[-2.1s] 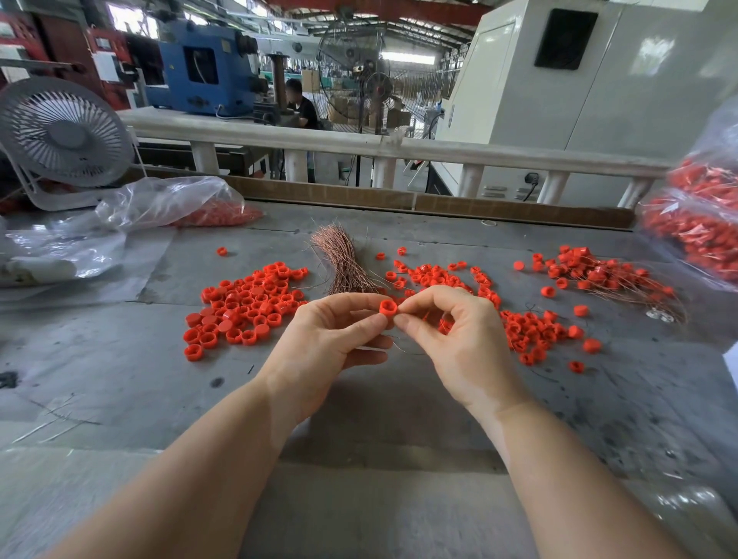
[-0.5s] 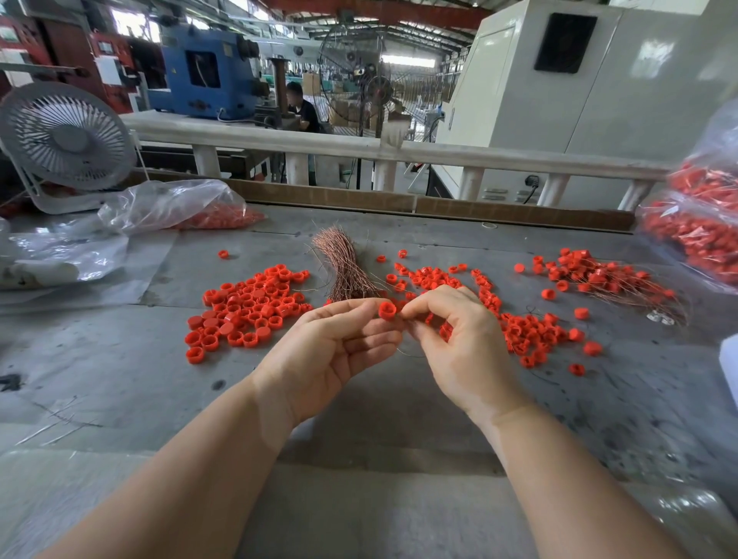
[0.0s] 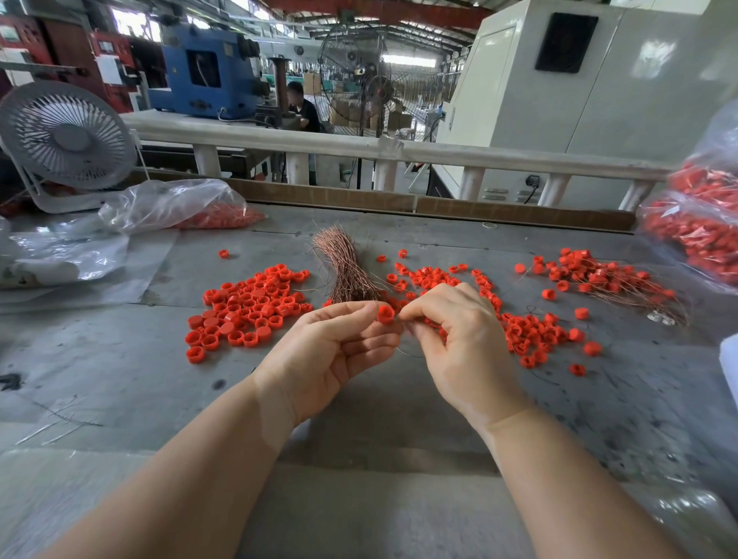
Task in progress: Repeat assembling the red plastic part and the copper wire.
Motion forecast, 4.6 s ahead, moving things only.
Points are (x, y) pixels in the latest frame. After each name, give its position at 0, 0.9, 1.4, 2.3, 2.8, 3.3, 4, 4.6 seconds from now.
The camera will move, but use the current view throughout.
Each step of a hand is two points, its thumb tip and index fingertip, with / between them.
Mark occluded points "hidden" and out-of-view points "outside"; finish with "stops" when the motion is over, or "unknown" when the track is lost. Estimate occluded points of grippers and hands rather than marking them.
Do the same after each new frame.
red plastic cap: (385, 312) (386, 308) (389, 308) (390, 310) (387, 307) (387, 308) (386, 312) (377, 299)
left hand: (378, 309)/(393, 312) (379, 316)/(396, 303) (381, 320)/(404, 303) (386, 321)/(405, 308) (384, 318)/(406, 307) (384, 317)/(405, 309) (382, 320)/(399, 309) (376, 308)/(396, 296)

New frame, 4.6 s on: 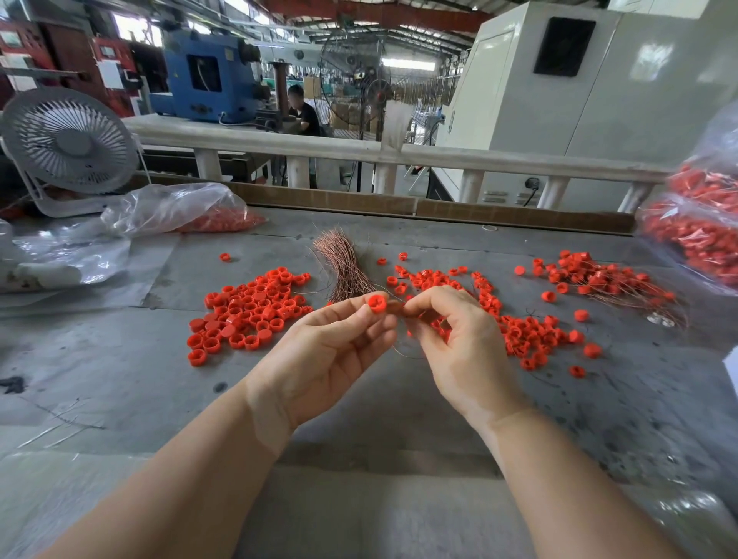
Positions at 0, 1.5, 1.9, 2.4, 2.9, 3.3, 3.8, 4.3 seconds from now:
red plastic cap: (377, 302) (375, 306) (378, 308) (377, 310) (386, 318) stops
small red plastic insert: hidden hidden (429, 348) (418, 310) (393, 315) stops
right hand: (407, 315)/(400, 314) (430, 329)/(427, 333) (426, 333)/(425, 338) (421, 308)/(415, 317) (393, 315)/(390, 314) stops

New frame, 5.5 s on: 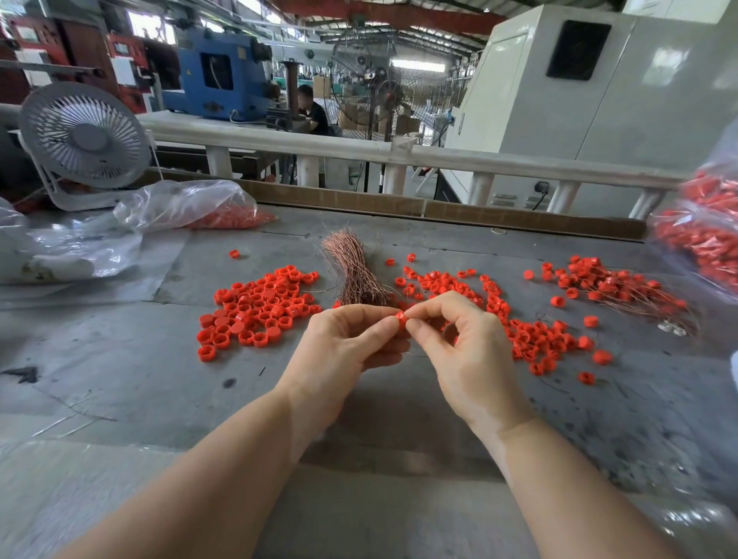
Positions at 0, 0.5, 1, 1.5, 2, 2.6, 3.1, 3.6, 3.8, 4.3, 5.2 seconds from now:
red plastic cap: (400, 318) (400, 321) (400, 320) (408, 330) (408, 334) (408, 326) (398, 317) (398, 317) (398, 318) hidden hidden
thin copper wire: hidden hidden hidden hidden hidden hidden (409, 349) (410, 348) (409, 350) (411, 349) (407, 320)
small red plastic insert: (402, 318) (403, 321) (401, 320) (410, 330) (409, 334) (404, 325) (399, 317) (399, 317) (399, 318) hidden hidden
left hand: (396, 322)/(409, 318) (399, 329)/(408, 319) (402, 324)/(414, 324) (404, 330)/(421, 341) (402, 327)/(423, 348) (412, 326)/(422, 330) (401, 328)/(406, 298) (398, 329)/(391, 299) (399, 329)/(393, 303) (399, 331)/(399, 317) (373, 305)/(375, 309)
right hand: (406, 320)/(400, 322) (407, 319)/(401, 320) (385, 334)/(397, 323) (410, 337)/(410, 331) (411, 338)/(414, 341) (404, 334)/(405, 324) (407, 322)/(410, 303) (411, 314)/(406, 313) (410, 314)/(407, 315) (413, 317)/(400, 319) (417, 322)/(409, 320)

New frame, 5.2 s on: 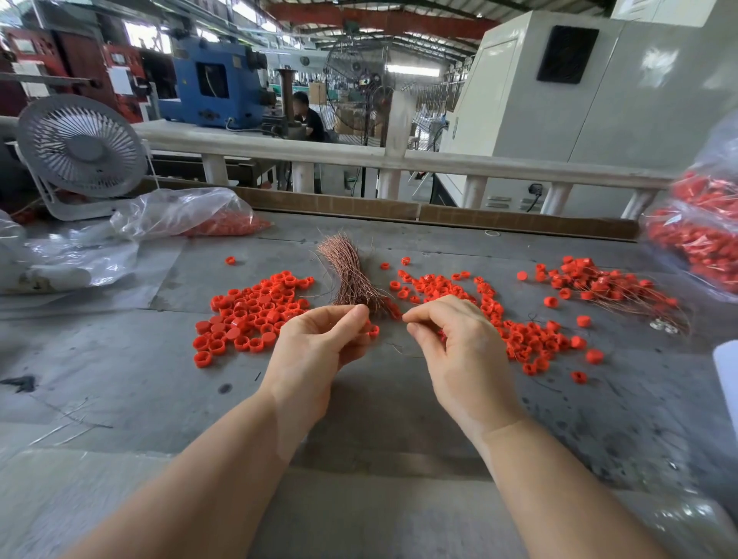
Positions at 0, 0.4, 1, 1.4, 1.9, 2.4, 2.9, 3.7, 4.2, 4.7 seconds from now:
red plastic cap: hidden hidden hidden hidden hidden hidden (356, 351) hidden hidden (380, 337)
left hand: (367, 307)/(369, 311) (361, 301)/(370, 307) (367, 309)/(375, 312) (368, 312)/(376, 313) (360, 327)/(372, 316) (386, 341)/(390, 315) (357, 341)/(380, 328) (355, 338)/(362, 328) (363, 342)/(372, 335) (374, 339)/(385, 324)
right hand: (411, 323)/(403, 322) (442, 323)/(419, 321) (521, 331)/(514, 304) (491, 329)/(499, 301) (445, 336)/(420, 324) (440, 338)/(415, 326) (456, 343)/(428, 328) (420, 339)/(414, 336) (413, 341)/(408, 343) (431, 312)/(426, 320)

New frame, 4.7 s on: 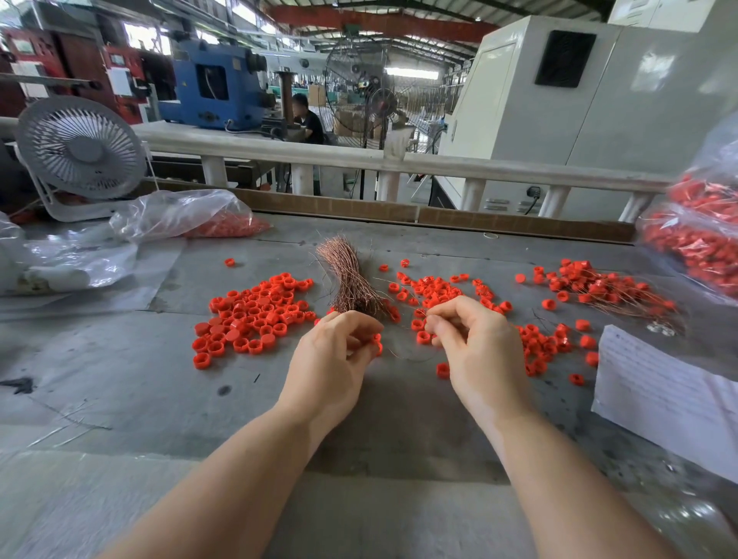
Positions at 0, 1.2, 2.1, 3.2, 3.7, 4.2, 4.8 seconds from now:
red plastic cap: (378, 340) (406, 359) (392, 342) (376, 328) (374, 329) (403, 372) (393, 344)
thin copper wire: (413, 341) (419, 358) (413, 358) (409, 358) (398, 354) (415, 359) (414, 358)
left hand: (372, 342)/(384, 327) (411, 363)/(424, 307) (397, 344)/(402, 294) (383, 332)/(386, 287) (375, 330)/(372, 282) (408, 367)/(435, 323) (397, 347)/(410, 321)
right hand: (430, 315)/(424, 322) (419, 320)/(411, 322) (422, 319)/(416, 321) (461, 312)/(445, 309) (484, 319)/(462, 302) (427, 312)/(415, 301) (449, 302)/(447, 310)

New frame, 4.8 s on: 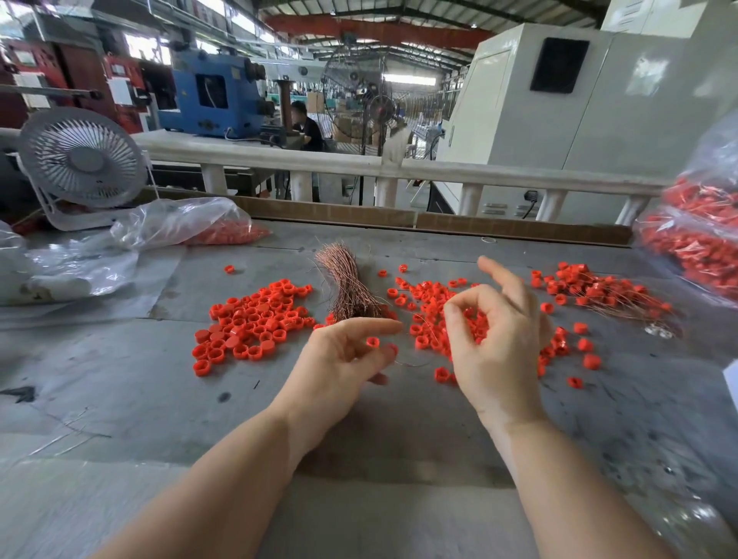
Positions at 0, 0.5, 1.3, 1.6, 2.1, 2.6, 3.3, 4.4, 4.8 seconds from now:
red plastic cap: (392, 350) (382, 339) (378, 336) (371, 339) (378, 329) (382, 331) stops
left hand: (395, 353)/(409, 327) (386, 350)/(391, 315) (387, 351)/(372, 295) (393, 353)/(375, 296) (385, 343)/(369, 289) (385, 344)/(376, 297) (388, 346)/(383, 303) (386, 343)/(388, 316) (384, 347)/(391, 318)
right hand: (447, 307)/(445, 316) (435, 329)/(431, 337) (413, 328)/(403, 326) (411, 329)/(401, 330) (415, 322)/(406, 322) (404, 329)/(396, 332) (401, 334)/(392, 335) stops

